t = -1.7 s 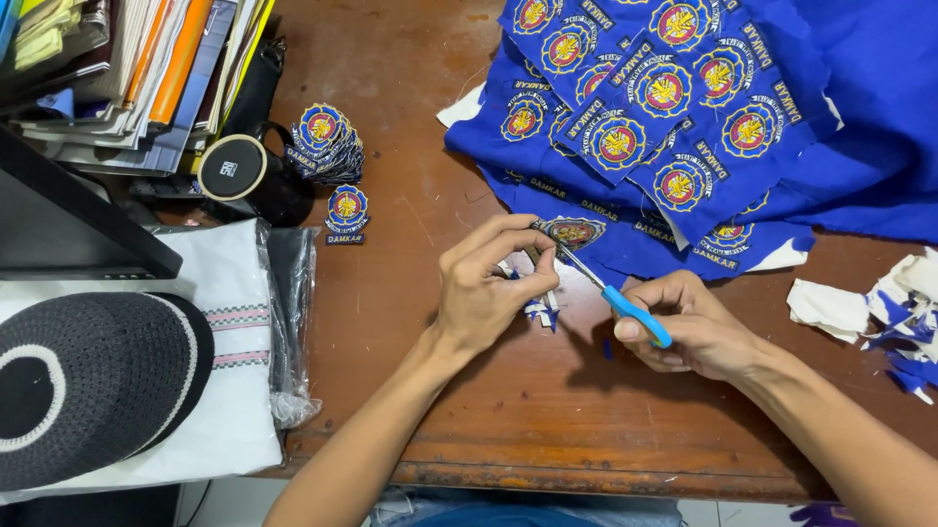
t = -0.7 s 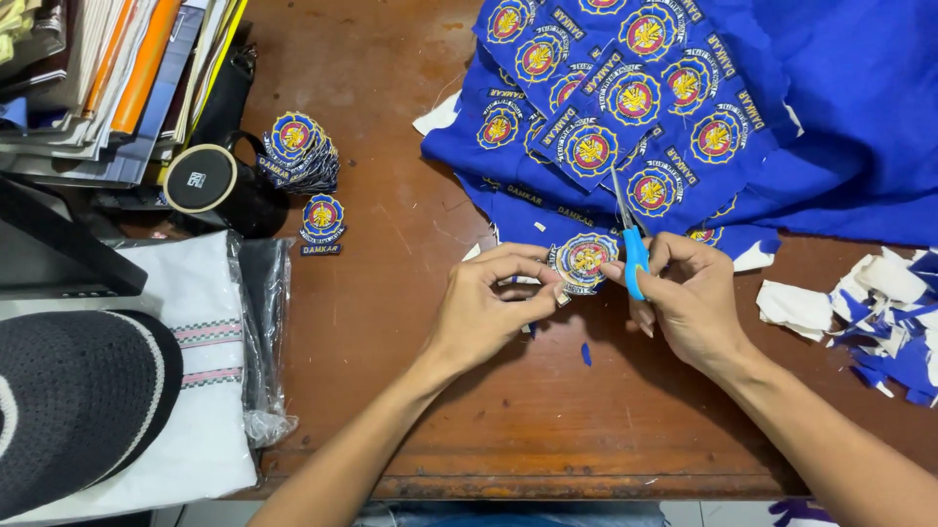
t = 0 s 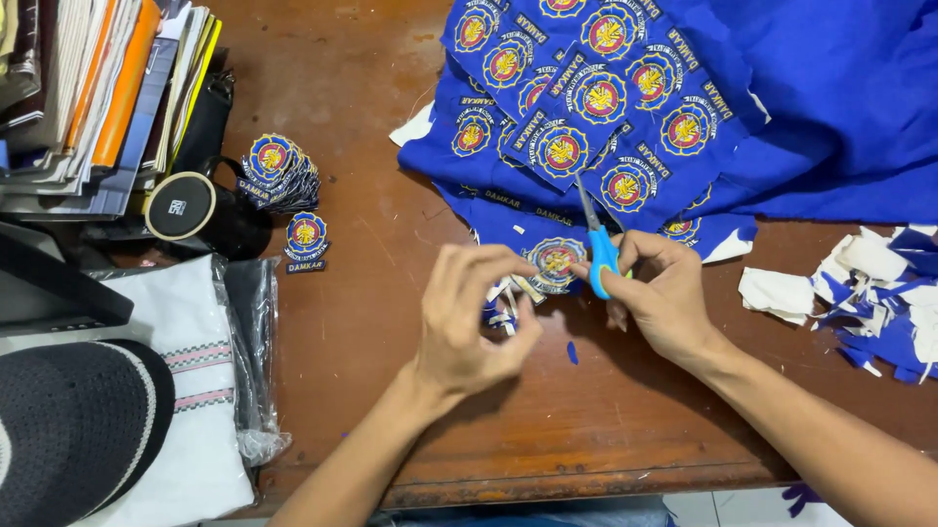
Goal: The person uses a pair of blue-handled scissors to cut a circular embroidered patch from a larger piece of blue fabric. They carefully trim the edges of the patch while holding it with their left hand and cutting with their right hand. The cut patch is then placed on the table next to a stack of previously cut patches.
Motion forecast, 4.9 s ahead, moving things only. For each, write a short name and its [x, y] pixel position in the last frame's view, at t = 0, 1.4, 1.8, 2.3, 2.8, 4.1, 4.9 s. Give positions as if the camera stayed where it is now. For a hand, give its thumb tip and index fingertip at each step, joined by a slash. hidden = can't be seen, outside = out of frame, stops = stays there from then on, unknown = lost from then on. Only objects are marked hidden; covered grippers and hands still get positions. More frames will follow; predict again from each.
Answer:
blue-handled scissors: [598, 237] [594, 256] [588, 260] [594, 247] [589, 262] stops
round embroidered DAMKAR patch: [555, 265] [477, 237] [480, 239] [549, 288] stops
left hand: [521, 300]/[534, 270] [479, 247]/[464, 241] [487, 251]/[467, 214] [551, 299]/[537, 243] [547, 290]/[554, 283] [552, 294]/[553, 292] [542, 290]/[539, 284]
right hand: [585, 270]/[620, 290] [604, 280]/[626, 274] [587, 292]/[606, 296] [573, 286]/[609, 283] [589, 299]/[609, 286] [587, 298]/[605, 290] [585, 305]/[607, 294]

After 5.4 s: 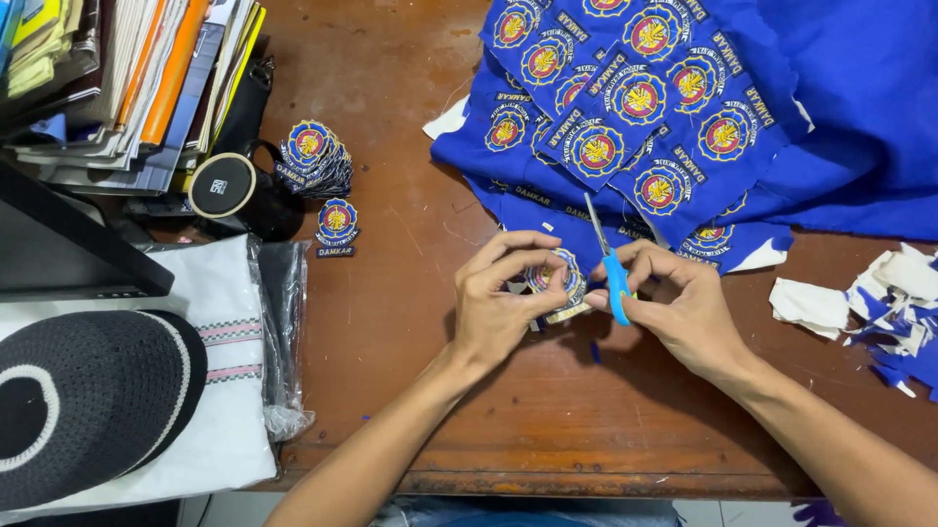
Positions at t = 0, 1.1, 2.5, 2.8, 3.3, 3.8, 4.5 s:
blue-handled scissors: [611, 263] [590, 295] [592, 289] [594, 290] [597, 288] [611, 258] [610, 264]
round embroidered DAMKAR patch: [557, 283] [528, 258] [538, 259] [541, 262] [544, 263] [565, 281] [570, 287]
left hand: [567, 270]/[562, 263] [531, 248]/[532, 245] [533, 245]/[532, 236] [535, 246]/[532, 237] [532, 246]/[530, 236] [561, 268]/[560, 256] [573, 277]/[573, 264]
right hand: [597, 301]/[619, 302] [591, 320]/[616, 348] [603, 303]/[612, 347] [606, 302]/[615, 348] [602, 309]/[620, 339] [595, 293]/[632, 308] [603, 304]/[632, 310]

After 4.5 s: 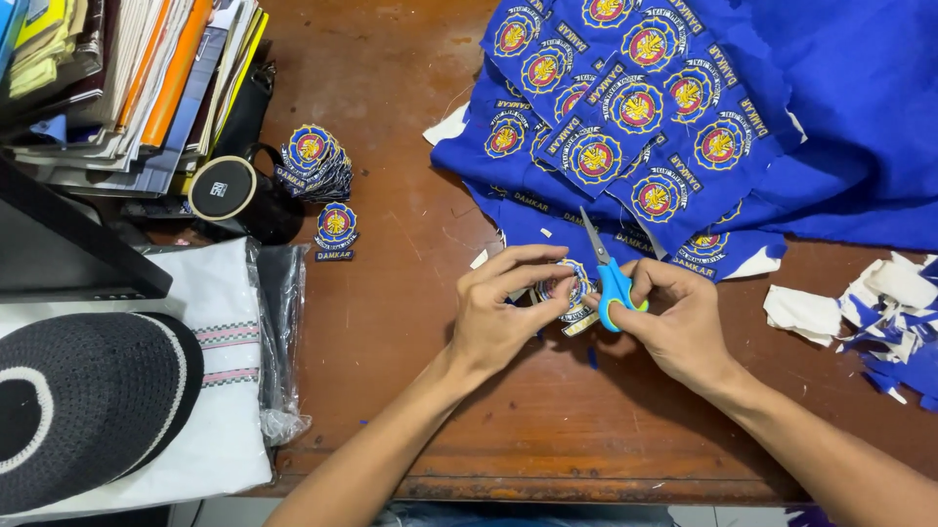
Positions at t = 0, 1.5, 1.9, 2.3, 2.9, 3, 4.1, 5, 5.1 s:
blue-handled scissors: [608, 271] [593, 296] [596, 295] [595, 296] [629, 265] [628, 260] [618, 263] [633, 254] [634, 255]
round embroidered DAMKAR patch: [569, 293] [546, 269] [546, 266] [545, 267] [552, 271] [562, 282] [575, 288] [581, 280] [582, 282]
left hand: [571, 283]/[572, 269] [536, 254]/[536, 244] [539, 256]/[538, 243] [537, 256]/[538, 247] [541, 252]/[541, 244] [551, 264]/[551, 257] [553, 288]/[548, 263] [517, 276]/[517, 266] [498, 280]/[507, 260]
right hand: [601, 310]/[629, 316] [604, 309]/[615, 352] [608, 298]/[616, 349] [603, 305]/[620, 348] [610, 289]/[642, 317] [598, 295]/[638, 314] [608, 303]/[646, 309] [621, 292]/[655, 302] [621, 294]/[655, 303]

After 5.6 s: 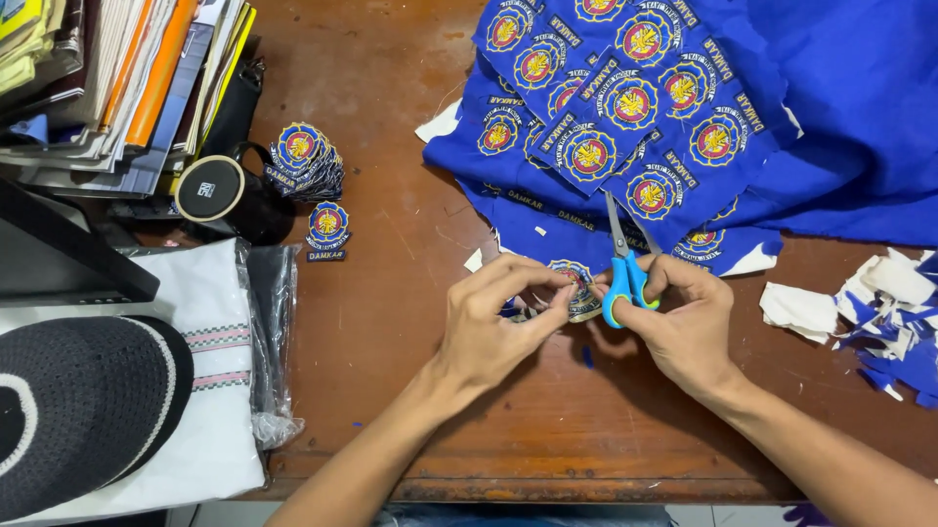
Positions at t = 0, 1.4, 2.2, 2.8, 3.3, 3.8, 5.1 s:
blue-handled scissors: [623, 263] [622, 268] [618, 271] [619, 268] [587, 303] stops
round embroidered DAMKAR patch: [575, 288] [573, 280] [572, 281] [566, 283] [526, 258] stops
left hand: [569, 290]/[569, 282] [573, 285]/[574, 279] [574, 286]/[574, 282] [575, 288]/[568, 274] [529, 255]/[525, 244] stops
right hand: [609, 301]/[645, 313] [613, 303]/[646, 316] [606, 306]/[643, 320] [605, 306]/[642, 317] [582, 339]/[609, 356] [587, 334]/[605, 360] [589, 336]/[617, 359]

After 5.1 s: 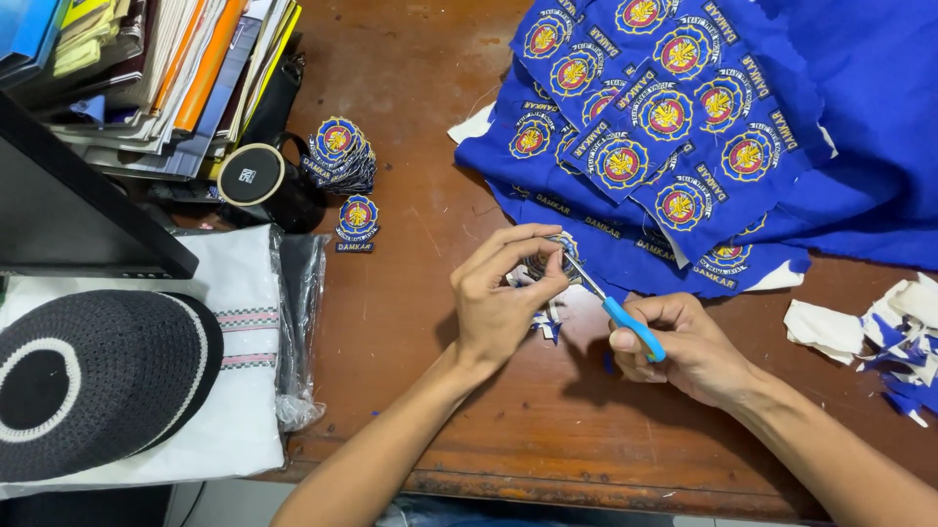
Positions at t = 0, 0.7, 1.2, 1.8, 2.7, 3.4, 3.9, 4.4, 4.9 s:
blue-handled scissors: [614, 307] [647, 262] [661, 252] [674, 248] [659, 258] [656, 263] stops
round embroidered DAMKAR patch: [554, 259] [601, 286] [609, 272] [594, 280] [608, 302] [611, 282] [606, 286] [618, 280] [613, 280]
left hand: [559, 253]/[559, 248] [591, 280]/[591, 268] [521, 293]/[531, 260] [582, 283]/[586, 258] [592, 301]/[600, 270] [616, 300]/[627, 289] [612, 289]/[614, 288] [623, 298]/[624, 280] [612, 296]/[613, 287]
right hand: [613, 339]/[640, 364] [623, 294]/[663, 313] [641, 287]/[681, 305] [639, 278]/[676, 308] [628, 292]/[673, 310] [637, 302]/[665, 315] stops

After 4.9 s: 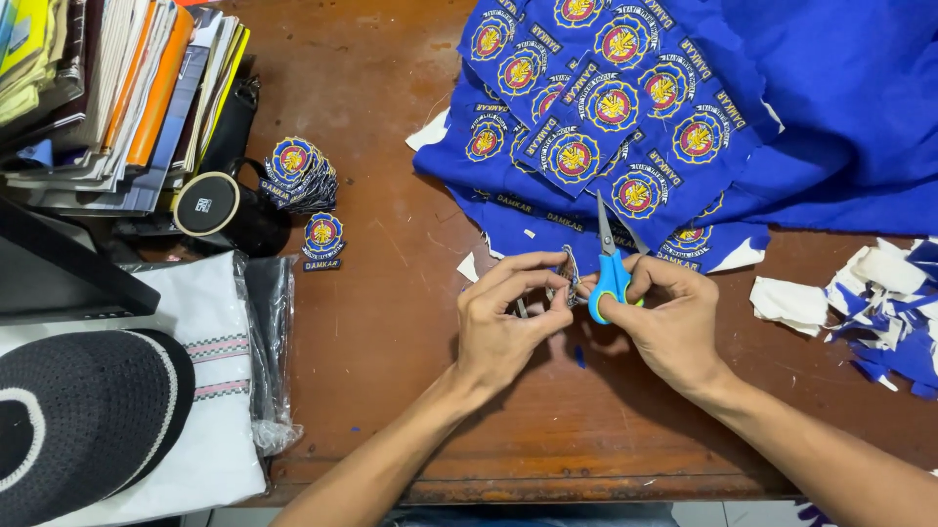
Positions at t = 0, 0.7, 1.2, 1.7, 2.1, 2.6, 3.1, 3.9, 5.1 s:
blue-handled scissors: [610, 263] [612, 249] [584, 299] [584, 299] [582, 298] [606, 262] [621, 242] [612, 249] [619, 242]
round embroidered DAMKAR patch: [569, 277] [542, 274] [509, 253] [511, 257] [509, 256] [537, 269] [572, 268] [564, 275] [555, 278]
left hand: [568, 293]/[566, 285] [548, 282]/[545, 268] [519, 256]/[513, 244] [522, 261]/[516, 251] [518, 258]/[516, 254] [535, 277]/[534, 262] [511, 270]/[515, 283] [514, 272]/[524, 241] [540, 289]/[535, 267]
right hand: [598, 299]/[627, 310] [590, 284]/[626, 302] [589, 329]/[611, 355] [593, 323]/[612, 357] [588, 324]/[613, 353] [585, 299]/[619, 322] [602, 278]/[641, 296] [591, 287]/[634, 304] [592, 274]/[633, 297]

